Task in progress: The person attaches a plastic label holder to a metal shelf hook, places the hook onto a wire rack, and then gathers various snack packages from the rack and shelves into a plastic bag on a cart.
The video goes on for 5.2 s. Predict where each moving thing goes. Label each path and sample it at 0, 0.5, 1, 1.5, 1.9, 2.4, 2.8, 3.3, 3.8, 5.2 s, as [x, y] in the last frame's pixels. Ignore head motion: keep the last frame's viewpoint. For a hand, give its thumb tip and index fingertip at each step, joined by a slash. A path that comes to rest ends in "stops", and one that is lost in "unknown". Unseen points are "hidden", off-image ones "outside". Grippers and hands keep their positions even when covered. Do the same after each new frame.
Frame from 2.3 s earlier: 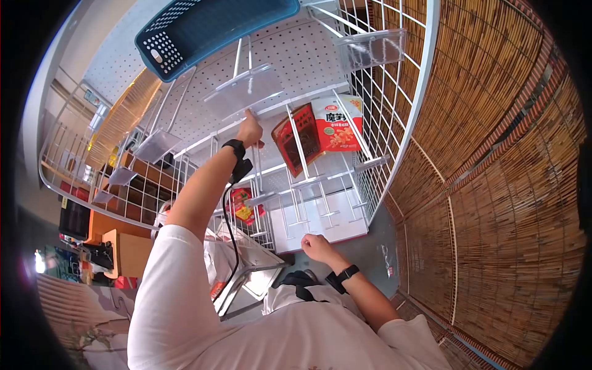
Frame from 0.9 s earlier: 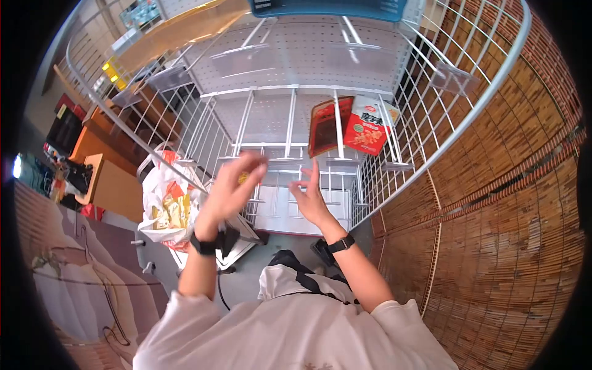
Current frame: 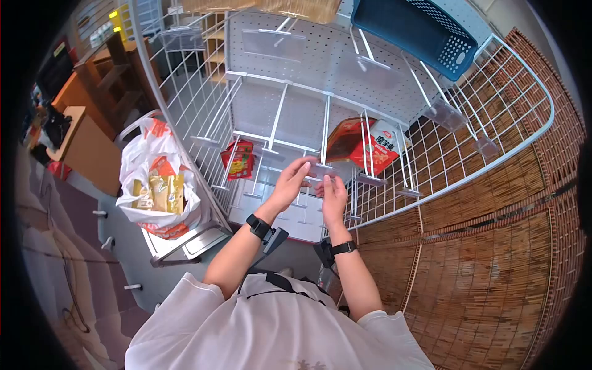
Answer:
red and brown gold-edged snack packets: [345, 140] [345, 140] [345, 140] [347, 139] [340, 138] [360, 204] [355, 256] [224, 214] [158, 196] [152, 173]
left hand: [307, 165]/[313, 161] [310, 170]/[317, 168] [318, 199]/[310, 186] [340, 152]/[337, 140] [324, 150]/[326, 138] [354, 214]/[348, 204] [346, 262]/[347, 248] [207, 231]/[203, 211] [140, 195]/[137, 186] [127, 180]/[132, 176]
right hand: [327, 177]/[323, 175] [327, 214]/[325, 206] [328, 251]/[328, 248] [352, 291]/[351, 288] [355, 277]/[355, 274] [354, 273]/[352, 271] [384, 263]/[370, 249] [228, 231]/[230, 214] [160, 190]/[163, 184] [138, 202]/[139, 187]

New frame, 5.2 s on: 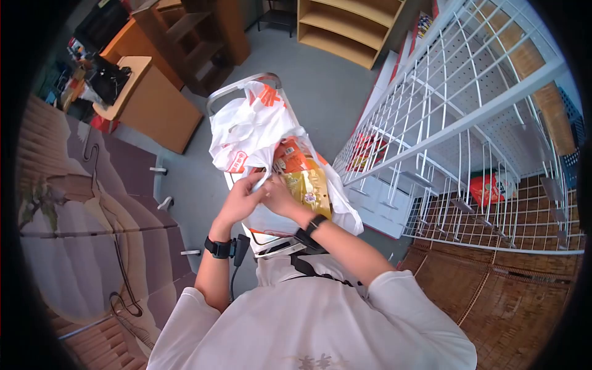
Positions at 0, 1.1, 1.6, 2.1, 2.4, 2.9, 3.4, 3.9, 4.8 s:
red and brown gold-edged snack packets: [280, 164] [295, 144] stops
red, green and white konjac snack pouches: [491, 188] [491, 188] [491, 188] [491, 188] [491, 188] [489, 191] [497, 198] [496, 228] [467, 281]
left hand: [270, 188]/[273, 178] [289, 133]/[290, 126] [338, 201]/[336, 197] [393, 239]/[395, 233] [448, 219]/[451, 203] [481, 195]/[479, 174] [489, 200]/[489, 191] [484, 231]/[485, 222] [464, 278]/[463, 275]
right hand: [259, 199]/[260, 179] [357, 233]/[353, 225] [419, 234]/[415, 230] [469, 203]/[468, 202] [441, 248]/[440, 247] [428, 312]/[428, 310] [423, 306]/[423, 305] [437, 296]/[437, 294] [454, 291]/[452, 288]

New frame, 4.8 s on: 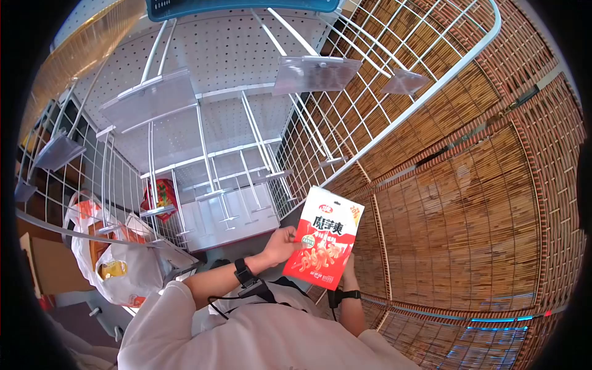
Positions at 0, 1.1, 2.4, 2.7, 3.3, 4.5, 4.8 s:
red, green and white konjac snack pouches: [325, 238] [121, 292] [94, 287] [111, 289] [97, 294] [103, 280] [100, 285]
white plastic bag with orange print holding snacks: [122, 261] [122, 261] [118, 277] [121, 277] [130, 278] [128, 281] [125, 280]
left hand: [306, 243]/[301, 241] [121, 307]/[119, 306] [71, 282]/[70, 273] [75, 286]/[76, 277] [74, 282]/[77, 279] [93, 276]/[80, 271] [85, 278]/[82, 275]
right hand: [332, 250]/[332, 246] [140, 293]/[126, 273] [106, 280]/[106, 268] [113, 278]/[121, 276] [143, 294]/[141, 291] [124, 327]/[123, 325] [125, 320]/[125, 320]

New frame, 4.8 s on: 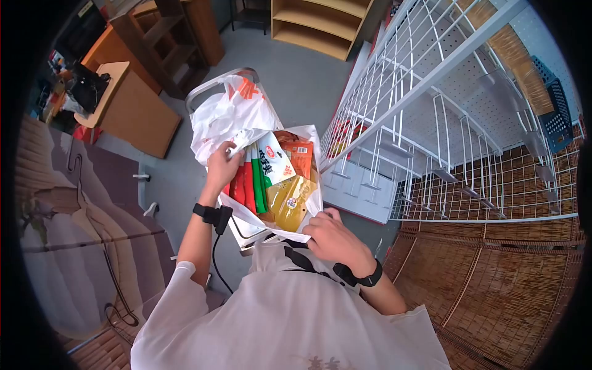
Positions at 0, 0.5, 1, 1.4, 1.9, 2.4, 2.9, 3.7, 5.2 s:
red and yellow snack bags: [345, 136] [345, 136] [345, 136] [345, 136] [345, 146] [344, 154] [334, 187] [342, 203] [281, 196]
white plastic bag with orange print holding snacks: [273, 185] [268, 190] [283, 185] [292, 187] [290, 183] [288, 185] [288, 192] [283, 193] [267, 194]
left hand: [242, 153]/[232, 147] [276, 185]/[263, 153] [307, 212]/[301, 205] [334, 252]/[316, 243] [325, 251]/[313, 239] [320, 248]/[310, 236] [322, 252]/[303, 236] [318, 249]/[309, 254] [313, 251]/[318, 241]
right hand: [315, 238]/[312, 237] [298, 253]/[299, 253] [316, 243]/[314, 241] [364, 161]/[362, 153] [353, 135]/[357, 127] [353, 142]/[354, 139] [348, 176]/[349, 172] [356, 199]/[355, 193] [299, 186]/[300, 181]

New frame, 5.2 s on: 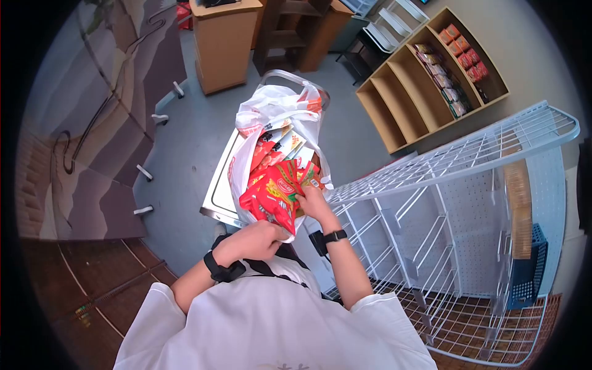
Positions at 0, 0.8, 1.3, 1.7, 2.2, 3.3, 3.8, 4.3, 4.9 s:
red and yellow snack bags: [278, 191] [281, 197] [289, 195] [285, 194] [279, 195] [282, 189] [293, 191] [265, 204] [286, 196]
white plastic bag with orange print holding snacks: [278, 174] [279, 186] [274, 188] [270, 187] [272, 181] [278, 186] [280, 184] [270, 185] [273, 184]
left hand: [274, 244]/[283, 240] [272, 247]/[277, 242] [271, 252]/[276, 250] [267, 252]/[272, 249] [273, 244]/[276, 240] [297, 122]/[307, 96] [299, 128]/[298, 132] [297, 137]/[299, 140] [293, 137]/[295, 139]
right hand: [297, 197]/[300, 195] [282, 197]/[312, 164] [273, 220]/[264, 181] [255, 221]/[252, 183] [264, 211]/[273, 168] [303, 210]/[314, 192] [318, 202]/[333, 185] [273, 174]/[274, 172] [302, 223]/[319, 230]

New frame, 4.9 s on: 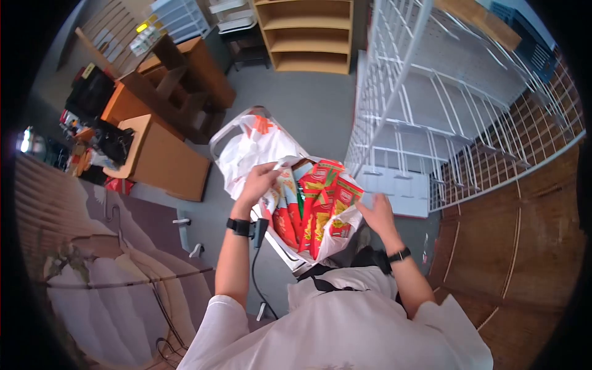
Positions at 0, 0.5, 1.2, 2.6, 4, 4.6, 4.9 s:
red, green and white konjac snack pouches: [289, 203] [286, 200] [234, 200] [117, 171] [215, 131] [224, 132] [220, 123]
red and yellow snack bags: [327, 203] [321, 194] [289, 186] [119, 153] [198, 126] [205, 128] [207, 120]
white plastic bag with orange print holding snacks: [310, 210] [309, 207] [277, 200] [124, 163] [213, 125] [219, 129] [215, 123]
left hand: [280, 169]/[284, 167] [268, 177]/[272, 178] [240, 159]/[241, 165] [123, 164]/[132, 160] [202, 133]/[204, 133] [214, 138]/[213, 137] [210, 131]/[212, 133]
right hand: [357, 206]/[373, 195] [320, 227]/[322, 215] [337, 190]/[337, 204] [115, 159]/[119, 159] [178, 198]/[178, 202] [195, 199]/[195, 202] [207, 201]/[208, 206]

